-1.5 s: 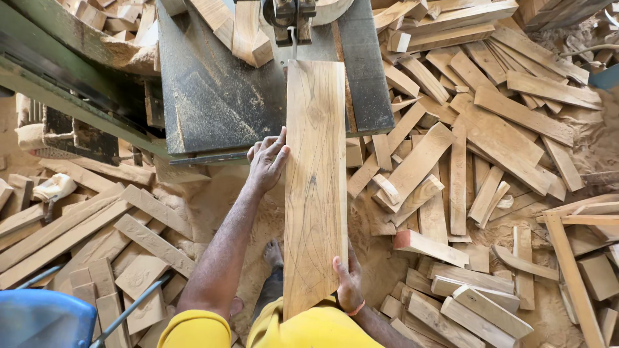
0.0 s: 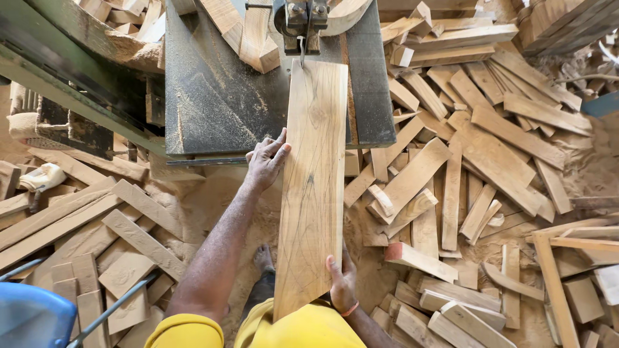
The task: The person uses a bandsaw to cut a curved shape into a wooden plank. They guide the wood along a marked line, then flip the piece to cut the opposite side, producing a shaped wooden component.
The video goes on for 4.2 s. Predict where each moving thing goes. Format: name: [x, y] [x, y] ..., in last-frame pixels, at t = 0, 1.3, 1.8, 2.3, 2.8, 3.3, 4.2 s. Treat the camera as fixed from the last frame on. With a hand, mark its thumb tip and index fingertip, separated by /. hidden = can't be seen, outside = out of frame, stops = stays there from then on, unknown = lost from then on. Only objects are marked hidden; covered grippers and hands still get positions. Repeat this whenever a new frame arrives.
long marked wooden plank: [312, 184] [317, 176] [319, 171] [320, 166] [323, 160] [323, 155] [321, 149]
left hand: [292, 146]/[286, 128] [291, 153]/[287, 134] [292, 148]/[288, 133] [293, 142]/[288, 131] [295, 134]/[291, 121] stops
right hand: [330, 257]/[333, 235] [340, 240]/[341, 224] [344, 232]/[344, 217] [346, 225]/[345, 211] [350, 216]/[347, 205] [352, 210]/[349, 201] [355, 206]/[352, 198]

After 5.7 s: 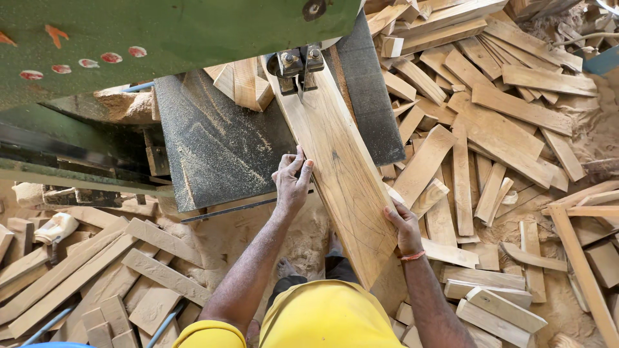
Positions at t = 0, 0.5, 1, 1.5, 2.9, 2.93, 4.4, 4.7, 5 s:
long marked wooden plank: [336, 162] [336, 158] [339, 150] [339, 145] [336, 131] [335, 131] [337, 123] [335, 116] [336, 114]
left hand: [311, 163]/[302, 147] [310, 155]/[301, 141] [312, 148]/[303, 135] [311, 142]/[300, 130] [306, 127]/[295, 116] [306, 127]/[295, 115] [373, 231]/[341, 189] [376, 227]/[344, 185] [376, 224]/[343, 182]
right hand: [388, 209]/[382, 198] [390, 201]/[385, 191] [392, 191]/[387, 181] [391, 184]/[385, 174] [387, 165]/[384, 159] [387, 165]/[384, 159] [389, 168]/[387, 161] [390, 166]/[388, 157] [389, 162]/[388, 153]

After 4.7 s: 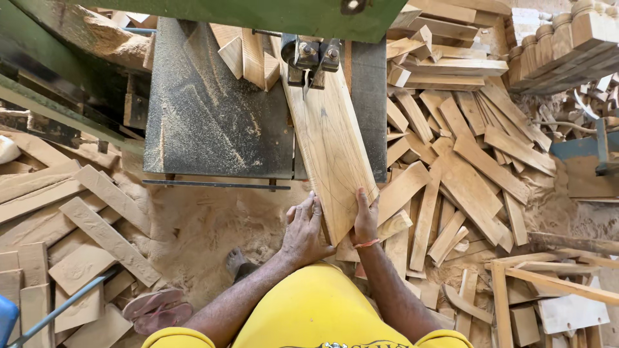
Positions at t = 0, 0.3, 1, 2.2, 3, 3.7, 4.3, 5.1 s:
long marked wooden plank: [325, 128] [326, 126] [325, 117] [328, 117] [326, 110] [325, 105] [325, 98] [325, 99]
left hand: [334, 244]/[314, 196] [333, 242]/[314, 193] [330, 236]/[312, 183] [324, 227]/[307, 174] [335, 214]/[306, 174] [329, 209]/[305, 167] [326, 203]/[301, 159] [320, 197]/[300, 154]
right hand: [362, 190]/[363, 181] [362, 186]/[364, 177] [360, 177]/[362, 169] [352, 170]/[361, 169] [351, 151]/[357, 135] [351, 145]/[357, 127] [348, 139]/[356, 122] [347, 134]/[354, 119]

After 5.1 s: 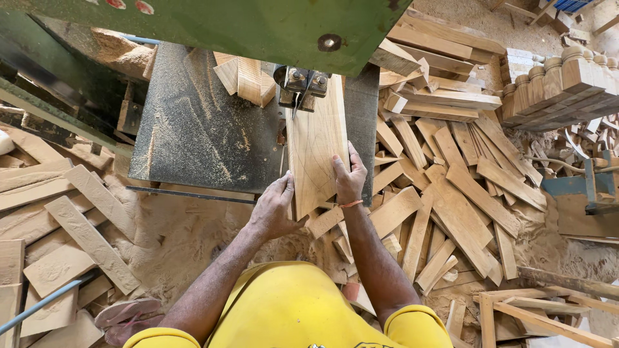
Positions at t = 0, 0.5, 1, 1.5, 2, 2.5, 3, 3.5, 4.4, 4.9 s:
long marked wooden plank: [317, 122] [318, 119] [318, 117] [318, 116] [320, 114] [319, 113] [320, 114] [321, 108] [324, 104] [326, 102]
left hand: [305, 216]/[289, 173] [303, 222]/[286, 179] [300, 213]/[285, 172] [299, 208]/[284, 167] [295, 210]/[284, 168] [294, 206]/[282, 162] [290, 203]/[281, 158] [287, 201]/[280, 158] [278, 194]/[274, 153] [274, 195]/[273, 151]
right hand: [336, 156]/[345, 142] [334, 162]/[343, 147] [334, 154]/[343, 140] [333, 151]/[341, 138] [333, 152]/[342, 140] [332, 149]/[341, 137] [329, 147]/[339, 136] [328, 149]/[339, 137] stops

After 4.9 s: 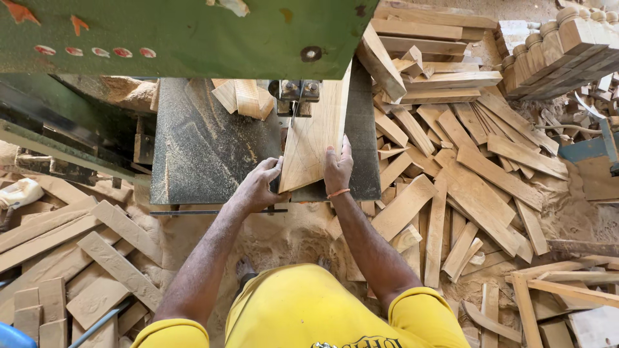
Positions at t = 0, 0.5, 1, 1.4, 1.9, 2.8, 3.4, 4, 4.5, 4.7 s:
left hand: [289, 198]/[281, 156] [286, 191]/[285, 160] [284, 192]/[282, 162] [281, 195]/[281, 165] [279, 196]/[278, 162] [278, 187]/[277, 147] [273, 191]/[274, 151] [273, 182]/[275, 144] stops

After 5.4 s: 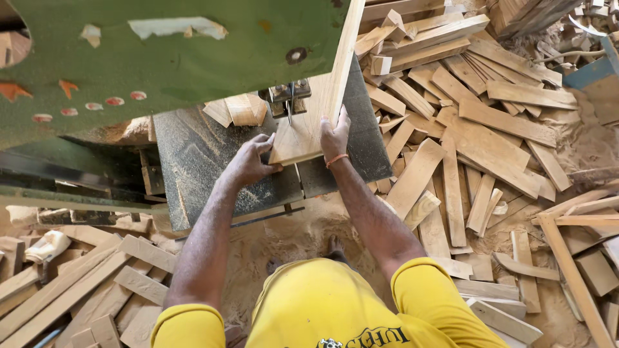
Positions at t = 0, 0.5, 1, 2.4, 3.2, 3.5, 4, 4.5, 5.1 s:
long marked wooden plank: [329, 83] [329, 79] [324, 76] [328, 61] [337, 57] [338, 51] [336, 46] [335, 32] [333, 41]
left hand: [281, 170]/[279, 141] [283, 174]/[274, 140] [280, 173]/[276, 145] [275, 164]/[271, 139] [272, 160]/[269, 130] [270, 156]/[269, 130] [267, 144]/[265, 118] [259, 130]/[253, 99] [183, 142]/[167, 128]
right hand: [324, 113]/[342, 99] [323, 122]/[340, 104] [319, 120]/[338, 105] [316, 107]/[338, 92] [318, 110]/[343, 95] [317, 108]/[343, 93] [317, 94]/[344, 79] [312, 79]/[345, 64] [335, 75]/[359, 58]

